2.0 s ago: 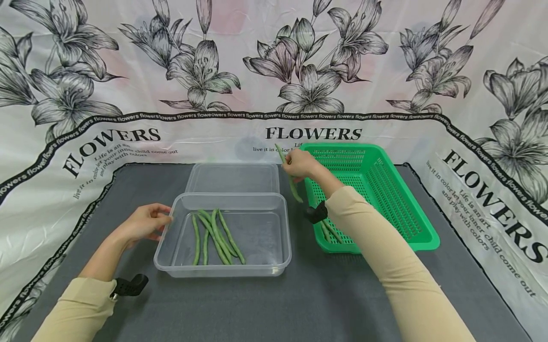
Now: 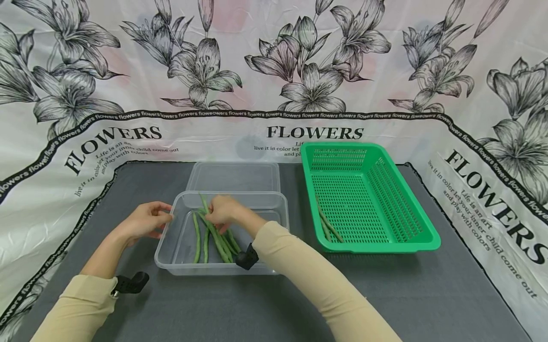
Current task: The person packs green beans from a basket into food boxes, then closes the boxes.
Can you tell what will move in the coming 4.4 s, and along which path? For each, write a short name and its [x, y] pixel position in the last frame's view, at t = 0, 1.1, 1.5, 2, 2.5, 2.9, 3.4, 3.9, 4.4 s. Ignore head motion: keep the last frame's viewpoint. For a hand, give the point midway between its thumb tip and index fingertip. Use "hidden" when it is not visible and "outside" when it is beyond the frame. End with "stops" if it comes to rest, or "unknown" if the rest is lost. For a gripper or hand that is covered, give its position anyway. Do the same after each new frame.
green bean: [211, 221] [205, 240] stops
right hand: [215, 219] [242, 174] [272, 157] [306, 155] [322, 178] [323, 194] [324, 205] [321, 208] [324, 200]

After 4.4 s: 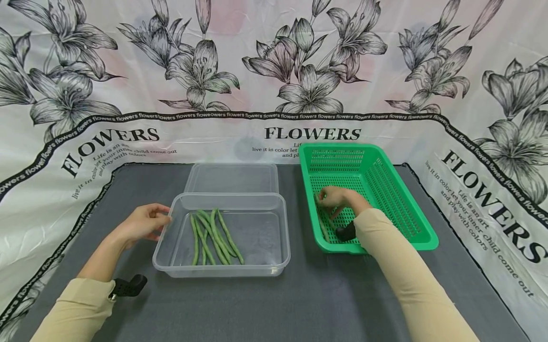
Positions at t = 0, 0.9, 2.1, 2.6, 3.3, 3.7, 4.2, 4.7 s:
green bean: [329, 219] [330, 194] [293, 182] [261, 194] [231, 219] [229, 231] [230, 236] [230, 237]
right hand: [322, 201] [324, 177] [285, 161] [255, 173] [228, 200] [225, 211] [226, 214] [234, 192]

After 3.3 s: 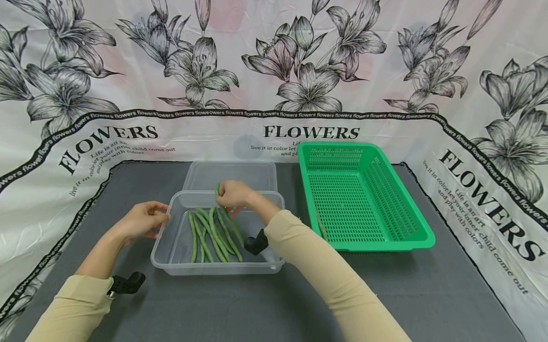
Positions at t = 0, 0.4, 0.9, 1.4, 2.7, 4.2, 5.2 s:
green bean: [230, 218] [227, 229] [229, 234] stops
right hand: [227, 199] [224, 209] [225, 212] [232, 190] [306, 156] [318, 198] [317, 205]

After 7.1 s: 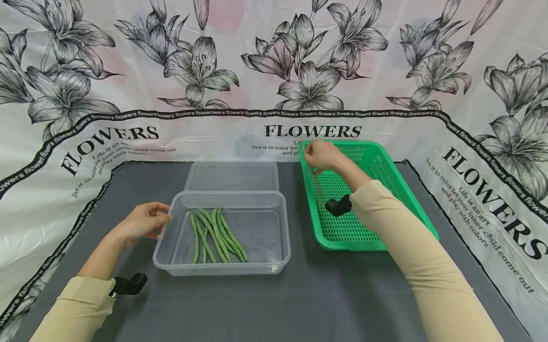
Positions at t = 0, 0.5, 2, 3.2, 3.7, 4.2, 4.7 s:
green bean: [315, 178] [289, 184] [214, 227] [215, 233] stops
left hand: [178, 212] [178, 212] [178, 212] [178, 211] [174, 201] [170, 183] [179, 186]
right hand: [312, 157] [285, 164] [217, 211] [227, 184] [252, 171] [270, 172] [275, 180]

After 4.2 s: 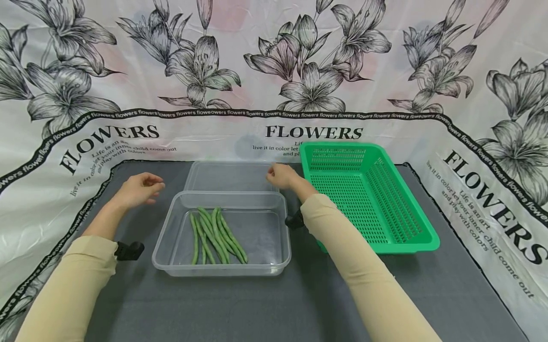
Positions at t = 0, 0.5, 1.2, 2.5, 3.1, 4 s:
translucent plastic box lid: [231, 181] [231, 181] [231, 181] [225, 179] [220, 155] [219, 147]
left hand: [170, 182] [179, 186] [183, 184] unknown
right hand: [271, 173] [276, 181] [275, 180] [272, 174] [276, 158] [281, 154]

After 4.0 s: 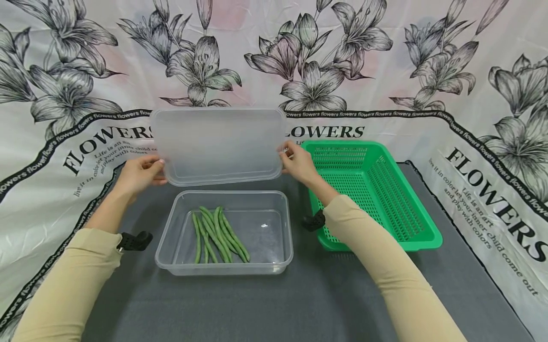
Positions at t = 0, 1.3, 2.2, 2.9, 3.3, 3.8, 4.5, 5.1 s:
translucent plastic box lid: [220, 146] [218, 180] [221, 216] [224, 226] stops
left hand: [170, 159] [164, 173] [170, 199] [176, 211] [177, 211] [177, 211] [185, 206] [194, 208]
right hand: [283, 153] [286, 173] [287, 198] [287, 207] [287, 207] [287, 208] [282, 202] [274, 202]

